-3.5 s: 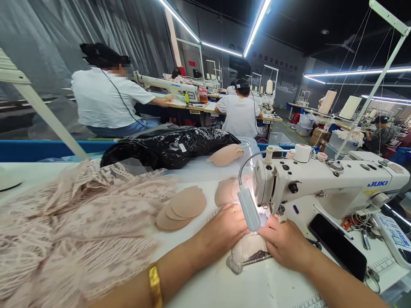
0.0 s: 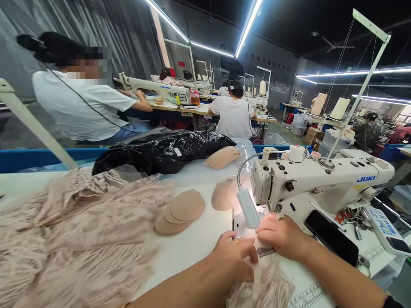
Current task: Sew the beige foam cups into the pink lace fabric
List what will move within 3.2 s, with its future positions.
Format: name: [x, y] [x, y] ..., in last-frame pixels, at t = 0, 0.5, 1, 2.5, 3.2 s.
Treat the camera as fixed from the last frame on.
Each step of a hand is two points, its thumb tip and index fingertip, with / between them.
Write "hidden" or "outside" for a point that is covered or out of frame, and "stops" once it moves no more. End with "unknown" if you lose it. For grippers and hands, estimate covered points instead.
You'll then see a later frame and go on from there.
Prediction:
pink lace piece: [265, 287] [272, 270] [273, 270] [255, 249] [253, 248]
left hand: [241, 288]/[246, 280] [244, 261]/[254, 250] [246, 264]/[259, 250] [242, 244]/[244, 249] [237, 245]/[246, 249]
right hand: [262, 234]/[258, 243] [270, 233]/[263, 242] [273, 231]/[262, 237] [277, 228]/[269, 235] [279, 224]/[265, 226]

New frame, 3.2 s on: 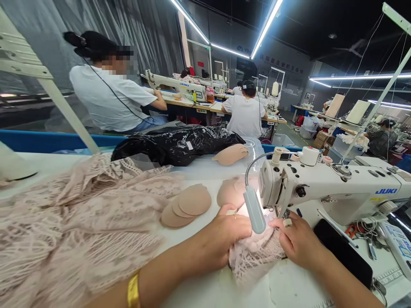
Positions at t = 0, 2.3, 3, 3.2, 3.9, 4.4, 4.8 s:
beige foam cup: hidden [262, 242] [264, 242] [264, 242] [260, 239] [250, 222] [242, 208]
pink lace piece: [256, 253] [255, 240] [256, 240] [256, 240] [255, 232] [246, 217] [240, 204]
right hand: [284, 231]/[270, 231] [275, 229]/[273, 242] [278, 225]/[272, 229] [278, 225]/[273, 229] [278, 227]/[271, 229] [270, 249]/[267, 258] [270, 236]/[266, 241]

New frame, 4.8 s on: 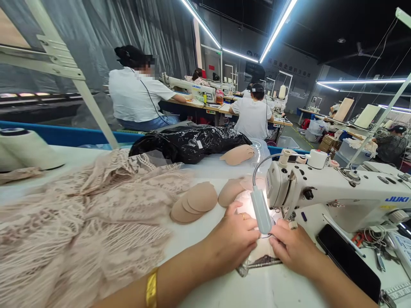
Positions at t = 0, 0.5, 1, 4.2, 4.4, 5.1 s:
pink lace piece: [245, 204] [249, 200] [240, 183] hidden hidden hidden
pink lace piece: hidden hidden hidden [193, 297] [216, 281] outside
black thread snips: hidden hidden hidden [281, 267] [247, 285] [278, 298]
right hand: [274, 238]/[270, 243] [275, 236]/[273, 241] [276, 234]/[272, 239] [278, 267]/[279, 275] [257, 278]/[261, 285] [272, 307]/outside

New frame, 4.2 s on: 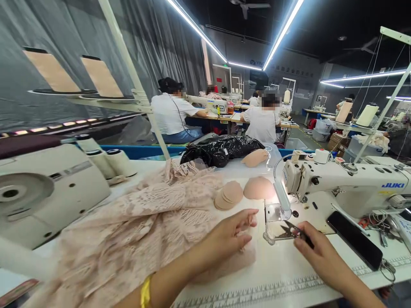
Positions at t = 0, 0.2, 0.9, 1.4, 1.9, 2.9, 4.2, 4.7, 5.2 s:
pink lace piece: [239, 252] [252, 245] [238, 263] [234, 274] [235, 283] [243, 261] [251, 263] [251, 256] [247, 271]
beige foam cup: [232, 192] [232, 192] [232, 192] [232, 192] [232, 192] [232, 192] [232, 192] [242, 211] [253, 235]
black thread snips: [297, 233] [275, 241] [296, 248] [263, 284] [259, 283] [324, 229] stops
left hand: [252, 239]/[260, 214] [261, 248]/[268, 219] [240, 253]/[250, 236] [235, 281]/[243, 254] [238, 280]/[243, 257] [218, 262]/[233, 235] [235, 230]/[234, 224] unknown
right hand: [295, 236]/[296, 244] [280, 242]/[284, 249] [293, 259]/[293, 268] [260, 289]/[261, 291] [261, 286]/[264, 296] [288, 243]/[277, 235] [270, 231]/[278, 236] [272, 225]/[278, 231] [275, 227]/[277, 233]

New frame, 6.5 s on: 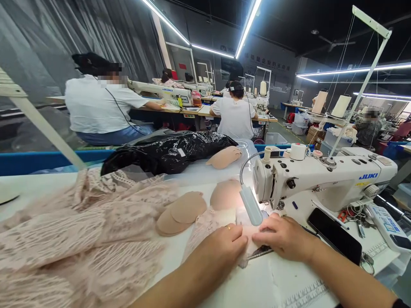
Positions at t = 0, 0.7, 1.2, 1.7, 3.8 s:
pink lace piece: [209, 231] [208, 233] [209, 229] [214, 221] [220, 277]
beige foam cup: [249, 240] [255, 240] [257, 238] [256, 239] [244, 299]
left hand: [230, 248]/[235, 257] [245, 240]/[253, 244] [246, 238]/[257, 237] [250, 230]/[255, 234] [230, 278]/[234, 262]
right hand: [268, 235]/[257, 243] [272, 235]/[264, 244] [271, 234]/[259, 236] [271, 230]/[261, 233] [266, 284]/[267, 245]

